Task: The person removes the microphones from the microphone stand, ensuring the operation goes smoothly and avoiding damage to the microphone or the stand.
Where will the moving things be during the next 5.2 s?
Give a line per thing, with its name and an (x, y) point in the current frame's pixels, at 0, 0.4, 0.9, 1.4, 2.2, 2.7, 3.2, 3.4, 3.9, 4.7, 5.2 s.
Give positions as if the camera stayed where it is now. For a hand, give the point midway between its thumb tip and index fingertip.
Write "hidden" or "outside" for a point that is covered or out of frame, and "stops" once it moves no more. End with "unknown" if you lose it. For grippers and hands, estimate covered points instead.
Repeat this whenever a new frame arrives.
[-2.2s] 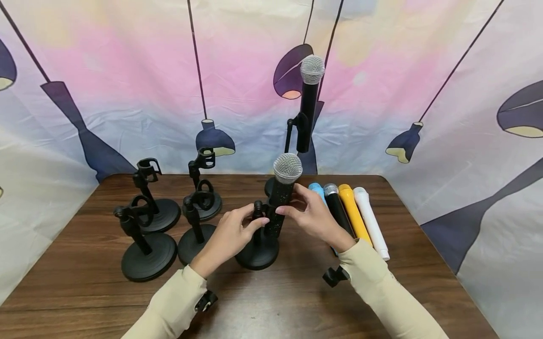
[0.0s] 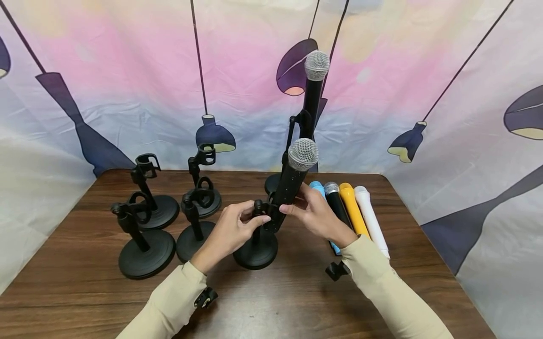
speckled black microphone: (289, 186) (291, 183) (297, 176) (296, 171) (307, 161) (314, 155) (328, 155) (324, 164) (318, 186) (313, 208) (314, 212)
short black microphone stand: (257, 227) (257, 227) (256, 227) (257, 227) (258, 226) (258, 227) (258, 227) (259, 226) (257, 208) (250, 189) (248, 183)
left hand: (261, 218) (260, 219) (260, 219) (258, 220) (258, 221) (260, 221) (262, 217) (261, 219) (254, 196) (246, 173) (242, 167)
right hand: (273, 194) (277, 190) (281, 183) (284, 174) (293, 165) (299, 158) (314, 160) (311, 172) (309, 192) (306, 212) (307, 216)

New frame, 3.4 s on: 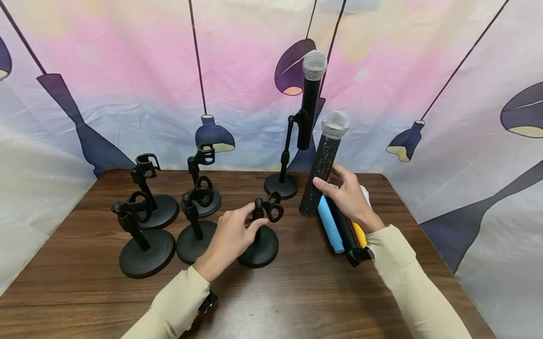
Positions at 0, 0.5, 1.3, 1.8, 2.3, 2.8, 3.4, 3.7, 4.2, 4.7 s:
speckled black microphone: (322, 163) (316, 185) (311, 206) (311, 210) (313, 213) stops
short black microphone stand: (258, 225) (256, 207) (248, 188) (245, 182) (243, 179) stops
left hand: (260, 218) (253, 195) (245, 172) (241, 166) (238, 163) (238, 181) (256, 214) (259, 221) stops
right hand: (309, 171) (308, 191) (305, 211) (306, 215) (307, 219) (305, 193) (284, 162) (277, 154) (277, 155) (276, 160)

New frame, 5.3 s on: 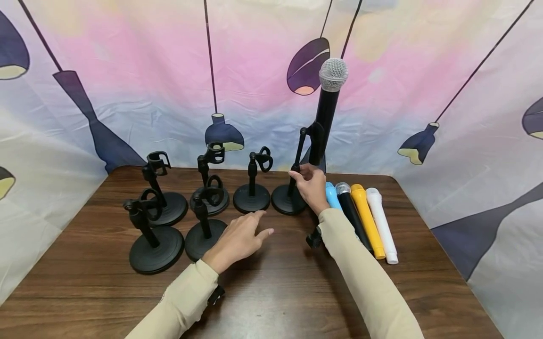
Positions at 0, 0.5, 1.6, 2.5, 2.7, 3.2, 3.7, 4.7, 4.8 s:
smooth black microphone: (325, 113) (326, 121) (304, 141) (291, 144) (291, 144) (291, 144) (293, 140) (301, 126) (300, 126)
tall black microphone stand: (295, 169) (295, 178) (275, 200) (264, 206) stops
left hand: (262, 220) (260, 215) (263, 175) (268, 165) stops
right hand: (286, 171) (285, 181) (264, 205) (261, 207) (276, 189) (278, 151) (281, 147) (289, 140) (290, 139)

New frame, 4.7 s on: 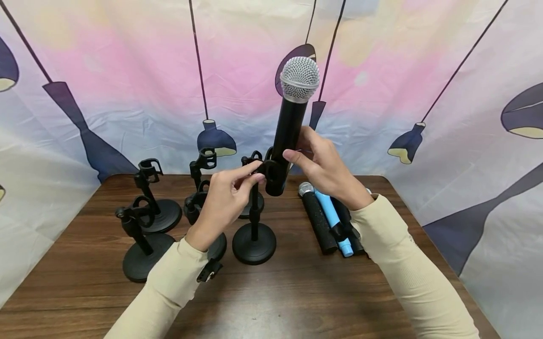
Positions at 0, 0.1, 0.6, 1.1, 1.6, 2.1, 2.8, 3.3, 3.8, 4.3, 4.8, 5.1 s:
smooth black microphone: (288, 129) (288, 129) (288, 130) (290, 123) (302, 114) (308, 103) (316, 131) (304, 170) (297, 197) (295, 217) stops
right hand: (277, 143) (278, 142) (276, 146) (279, 141) (289, 128) (296, 121) (308, 142) (297, 177) (291, 202) (292, 225) stops

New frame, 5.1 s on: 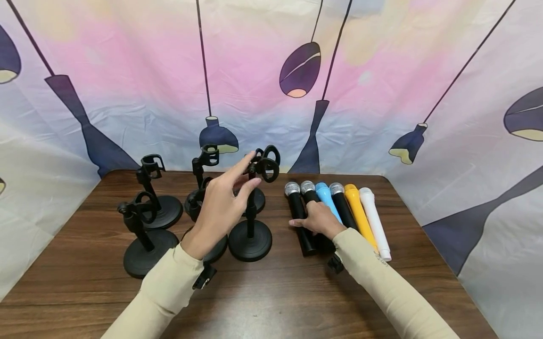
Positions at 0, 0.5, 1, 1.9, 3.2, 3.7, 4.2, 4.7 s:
left hand: (251, 167) (241, 209) (248, 219) (251, 221) stops
right hand: (292, 225) (288, 204) (253, 211) (242, 208) stops

